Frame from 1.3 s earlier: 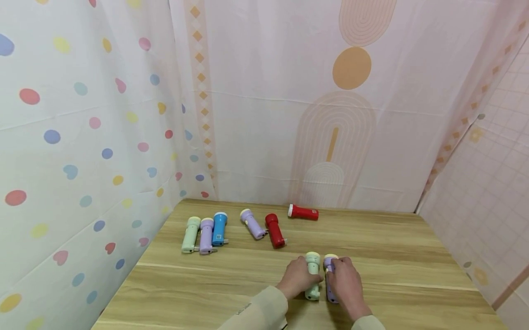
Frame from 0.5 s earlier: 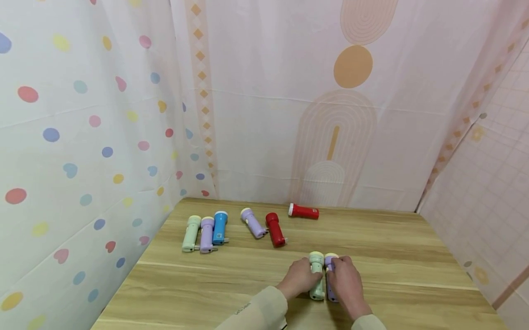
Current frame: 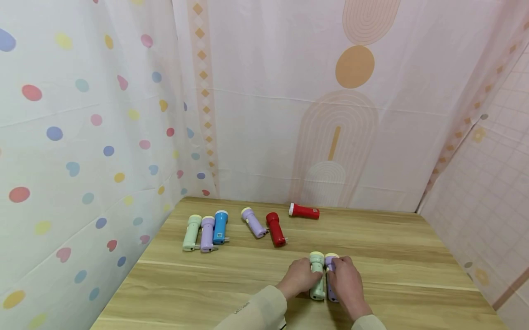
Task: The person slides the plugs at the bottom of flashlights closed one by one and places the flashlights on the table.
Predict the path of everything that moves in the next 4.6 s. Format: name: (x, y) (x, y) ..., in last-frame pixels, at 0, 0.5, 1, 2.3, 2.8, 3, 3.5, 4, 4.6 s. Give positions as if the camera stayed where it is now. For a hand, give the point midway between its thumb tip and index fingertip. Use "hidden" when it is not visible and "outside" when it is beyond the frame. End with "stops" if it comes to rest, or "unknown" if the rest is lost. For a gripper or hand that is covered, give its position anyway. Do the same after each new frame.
left hand: (304, 271) (296, 261) (268, 247) (195, 223) (179, 224) (177, 224) (179, 229) stops
right hand: (318, 264) (319, 265) (317, 268) (303, 271) stops

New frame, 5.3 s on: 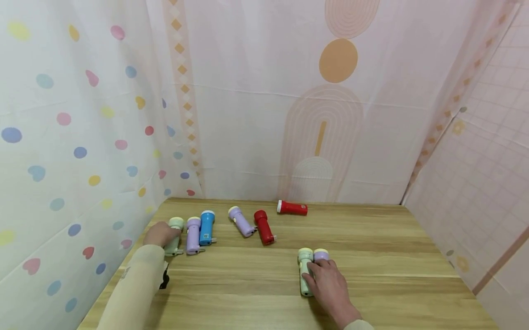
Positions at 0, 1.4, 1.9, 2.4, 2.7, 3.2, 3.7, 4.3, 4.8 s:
pale green flashlight: hidden (195, 229) (212, 227) (229, 230) (239, 233) (251, 237) (261, 239) (270, 238) (275, 237)
right hand: (293, 268) (292, 268) (292, 268) (293, 269) (293, 269) (292, 265) (286, 260) (275, 256) (269, 252)

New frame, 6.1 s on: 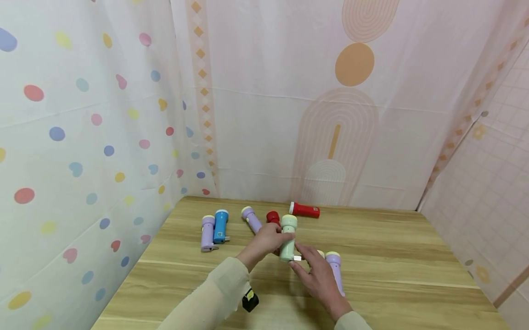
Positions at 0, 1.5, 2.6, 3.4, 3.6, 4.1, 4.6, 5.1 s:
pale green flashlight: (288, 237) (291, 239) (288, 237) (285, 242) (285, 243) (290, 251) (293, 258) (298, 264)
left hand: (278, 237) (281, 239) (278, 236) (275, 239) (275, 241) (279, 249) (285, 255) (289, 261)
right hand: (280, 251) (281, 252) (283, 252) (294, 251) (298, 252) (303, 256) (304, 260) (304, 264)

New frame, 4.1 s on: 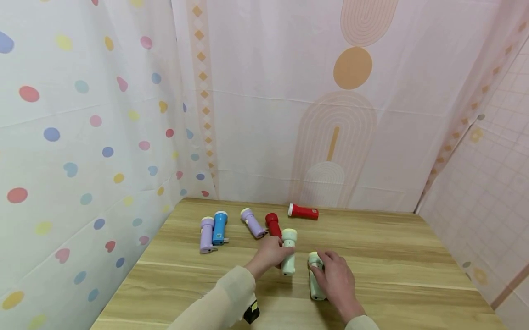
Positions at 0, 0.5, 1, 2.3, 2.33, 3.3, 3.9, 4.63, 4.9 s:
pale green flashlight: (288, 252) (292, 259) (296, 266) (301, 275) stops
left hand: (278, 250) (284, 257) (287, 262) (292, 272) (292, 272) (282, 270) (258, 254) (229, 235) (216, 231)
right hand: (302, 257) (303, 261) (302, 265) (302, 267) (302, 267) (303, 268) stops

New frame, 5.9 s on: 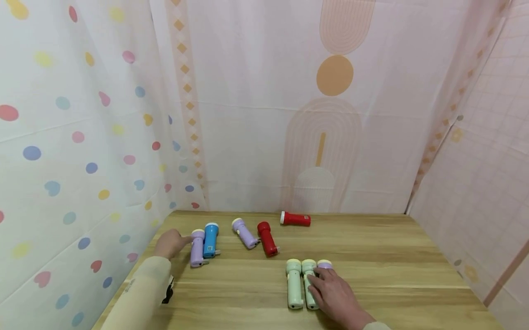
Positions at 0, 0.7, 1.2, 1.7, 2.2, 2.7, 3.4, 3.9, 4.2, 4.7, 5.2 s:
lavender flashlight: (197, 247) (197, 247) (197, 248) (197, 248) (196, 249) (193, 247) (214, 236) (230, 238) (238, 241) (247, 243) (255, 245)
left hand: (176, 242) (183, 244) (186, 245) (186, 246) (186, 247) (183, 244) (205, 234) (221, 236) (229, 240) (237, 240) (245, 242)

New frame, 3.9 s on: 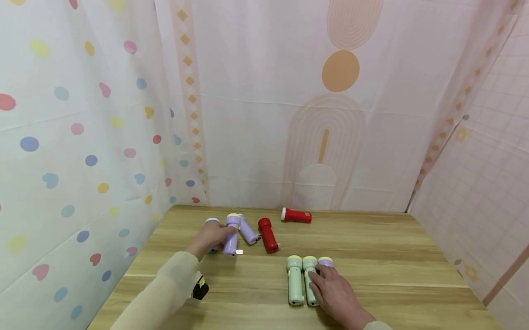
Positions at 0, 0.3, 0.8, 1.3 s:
lavender flashlight: (231, 235) (240, 238) (249, 240) (257, 242)
left hand: (221, 233) (230, 236) (238, 237) (246, 239)

